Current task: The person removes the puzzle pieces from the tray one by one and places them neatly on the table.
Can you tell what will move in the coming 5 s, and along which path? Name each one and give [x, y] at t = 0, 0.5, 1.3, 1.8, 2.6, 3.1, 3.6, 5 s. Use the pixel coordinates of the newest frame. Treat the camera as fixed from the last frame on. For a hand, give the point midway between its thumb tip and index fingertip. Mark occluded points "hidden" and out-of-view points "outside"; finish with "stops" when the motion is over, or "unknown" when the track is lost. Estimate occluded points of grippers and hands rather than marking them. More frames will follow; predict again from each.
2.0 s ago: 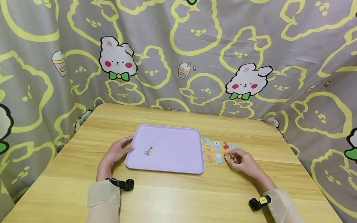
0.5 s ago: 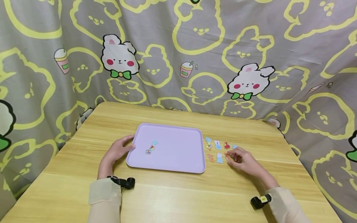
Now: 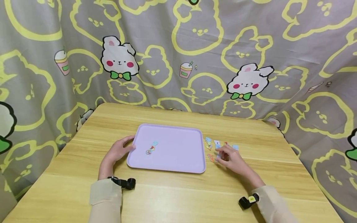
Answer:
long blue puzzle piece with a colorful picture: [152, 148] [152, 148] [152, 148] [152, 148] [153, 148] [153, 149] [150, 149] [166, 148]
right hand: [217, 156] [200, 151] [170, 150] [158, 150] [152, 150] [151, 151] [149, 151] [164, 149]

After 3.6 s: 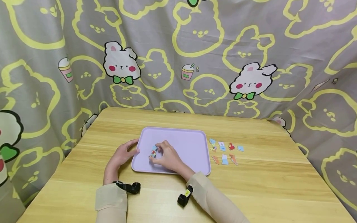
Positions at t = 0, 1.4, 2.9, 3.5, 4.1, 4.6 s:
long blue puzzle piece with a colorful picture: [154, 152] [169, 151] [181, 150] [184, 151] [188, 150] [191, 150]
right hand: [152, 154] [167, 152] [179, 152] [183, 152] [186, 151] [189, 151]

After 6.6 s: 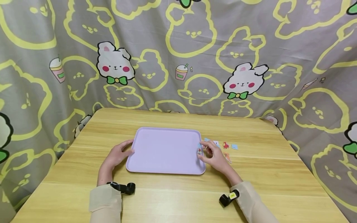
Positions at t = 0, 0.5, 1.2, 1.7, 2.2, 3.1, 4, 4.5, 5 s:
long blue puzzle piece with a colorful picture: [200, 150] [204, 149] [210, 149] [215, 149] [221, 151] [232, 154] [236, 157] [236, 158] hidden
right hand: [199, 151] [203, 151] [210, 151] [215, 151] [221, 152] [233, 155] [237, 158] [236, 159] unknown

